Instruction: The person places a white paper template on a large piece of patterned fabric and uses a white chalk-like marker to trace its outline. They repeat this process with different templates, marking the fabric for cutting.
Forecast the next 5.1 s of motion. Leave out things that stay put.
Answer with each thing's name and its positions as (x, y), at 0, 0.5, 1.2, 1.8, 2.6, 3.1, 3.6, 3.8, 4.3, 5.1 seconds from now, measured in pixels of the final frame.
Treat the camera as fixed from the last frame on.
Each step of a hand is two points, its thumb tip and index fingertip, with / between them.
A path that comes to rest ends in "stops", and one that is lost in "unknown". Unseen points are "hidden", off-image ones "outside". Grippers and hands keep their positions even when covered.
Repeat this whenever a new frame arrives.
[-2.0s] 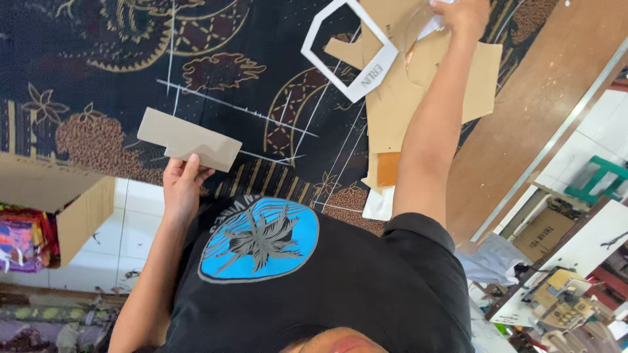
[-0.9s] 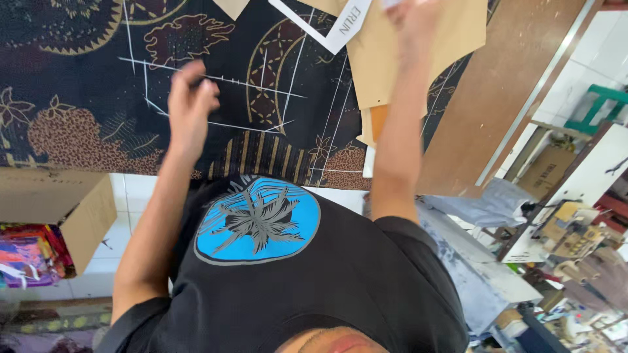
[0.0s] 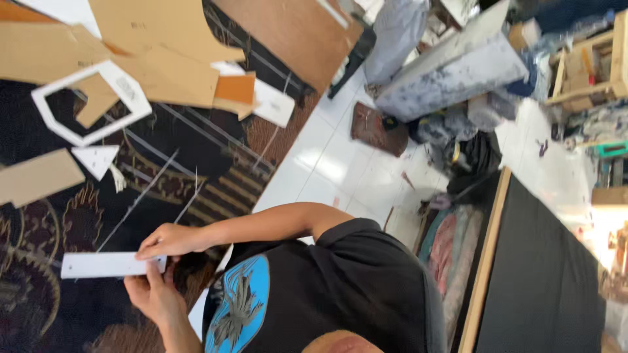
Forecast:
white rectangular paper template: (113, 264) (146, 340) (104, 343) outside outside outside outside outside outside outside
white tailor's chalk: hidden (162, 292) (143, 302) (128, 310) (130, 318) (131, 323) (131, 323) (113, 326) (61, 345) (77, 320)
left hand: (148, 267)/(142, 261) outside outside outside outside outside outside outside outside outside
right hand: (139, 257)/(140, 261) (144, 315)/(141, 308) (121, 313)/(122, 308) (111, 331)/(113, 327) outside/(103, 352) (114, 338)/(117, 335) (113, 339)/(114, 336) (92, 344)/(95, 341) outside (52, 335)/(64, 329)

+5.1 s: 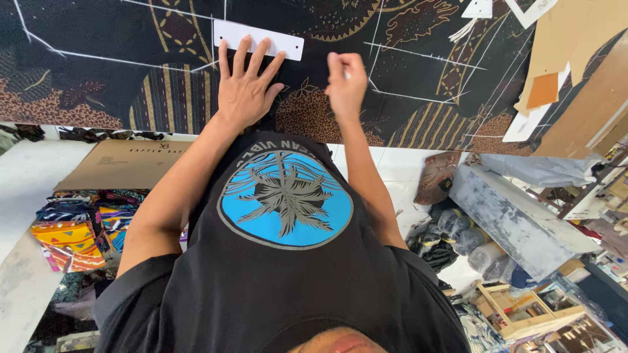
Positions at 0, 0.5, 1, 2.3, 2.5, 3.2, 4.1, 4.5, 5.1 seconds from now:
white tailor's chalk: (347, 73) (356, 82) (341, 81) (346, 81) (346, 81) (345, 81) stops
right hand: (330, 57)/(332, 62) (353, 80)/(358, 68) (339, 80)/(339, 67) stops

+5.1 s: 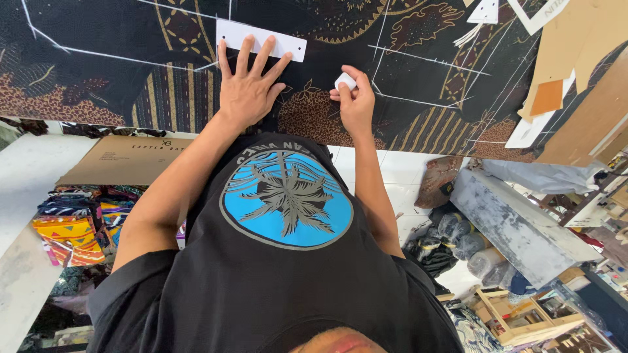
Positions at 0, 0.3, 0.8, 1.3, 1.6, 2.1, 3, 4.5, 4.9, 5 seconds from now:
white rectangular paper template: (261, 40) (261, 39) (262, 39) (260, 41) (262, 41) (261, 41) (262, 43) hidden hidden (270, 80)
white tailor's chalk: (344, 82) (326, 58) (318, 50) (310, 42) (314, 93) (316, 97) (309, 63) (244, 56) (344, 111) (340, 125)
right hand: (342, 82)/(343, 69) (322, 60)/(324, 48) (238, 30)/(231, 15) (317, 52)/(312, 39) (319, 96)/(320, 90) (313, 101)/(318, 82) (305, 65)/(310, 48) (258, 66)/(252, 58) (346, 113)/(347, 105) (341, 126)/(343, 115)

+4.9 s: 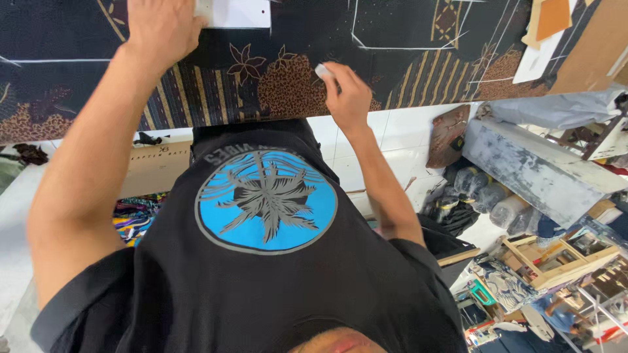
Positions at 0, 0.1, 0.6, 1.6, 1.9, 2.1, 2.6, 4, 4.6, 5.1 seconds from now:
white rectangular paper template: hidden (235, 52) (255, 94) (314, 8) (313, 15) stops
white tailor's chalk: (323, 72) (323, 89) (306, 95) (370, 55) (389, 42) (394, 40) (404, 36) outside outside outside
right hand: (325, 74)/(325, 64) (323, 90)/(324, 77) (284, 95)/(284, 91) (354, 13)/(364, 25) (373, 26)/(376, 41) (379, 24)/(380, 38) (385, 21)/(388, 32) (372, 2)/outside (283, 1)/outside outside

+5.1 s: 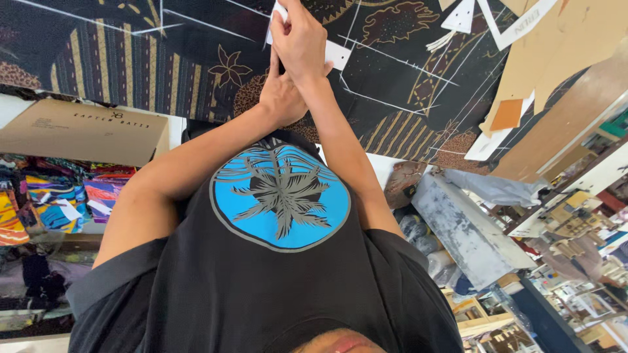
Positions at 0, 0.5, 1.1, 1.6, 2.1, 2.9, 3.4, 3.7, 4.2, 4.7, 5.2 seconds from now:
white rectangular paper template: (309, 44) (305, 41) (322, 42) (315, 45) (300, 63) stops
white tailor's chalk: (281, 12) (344, 39) (360, 69) (372, 90) (347, 115) (350, 112) (364, 112) (363, 110) (353, 91) (345, 89) (338, 94)
left hand: (316, 93)/(329, 61) (306, 83)/(320, 58) (300, 45)/(303, 31) (294, 52)/(307, 47) (310, 112)/(315, 78) (312, 119)/(318, 83) (317, 118)/(325, 84) (316, 119)/(325, 85) (318, 118)/(327, 88) (323, 117)/(329, 88) (289, 64)/(311, 72)
right hand: (276, 16)/(280, 0) (339, 48)/(347, 34) (276, 59)/(276, 53) (375, 96)/(378, 90) (348, 118)/(353, 112) (349, 116)/(355, 110) (364, 116)/(369, 110) (363, 115)/(368, 110) (350, 96)/(360, 90) (341, 92)/(351, 80) (343, 98)/(345, 97)

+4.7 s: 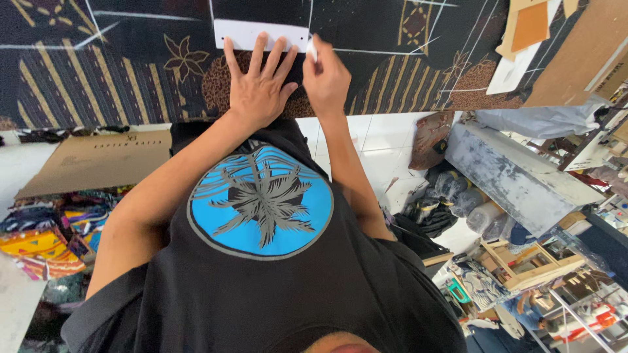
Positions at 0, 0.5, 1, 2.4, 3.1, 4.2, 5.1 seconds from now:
white rectangular paper template: (261, 36) (266, 37) (270, 37) (273, 93) (202, 120) outside outside
white tailor's chalk: (312, 48) (304, 56) (212, 53) (318, 100) (259, 136) hidden (319, 89)
white triangular paper template: outside outside outside outside outside outside (297, 104)
left hand: (297, 87)/(293, 51) (247, 37)/(274, 40) (247, 38)/(275, 35) (235, 88)/(246, 71) (180, 120)/(180, 99) (278, 105)/(274, 95) (287, 95)/(287, 84)
right hand: (309, 53)/(315, 35) (312, 59)/(312, 57) (226, 58)/(224, 53) (319, 86)/(312, 82) (236, 137)/(238, 134) outside (299, 87)/(303, 84)

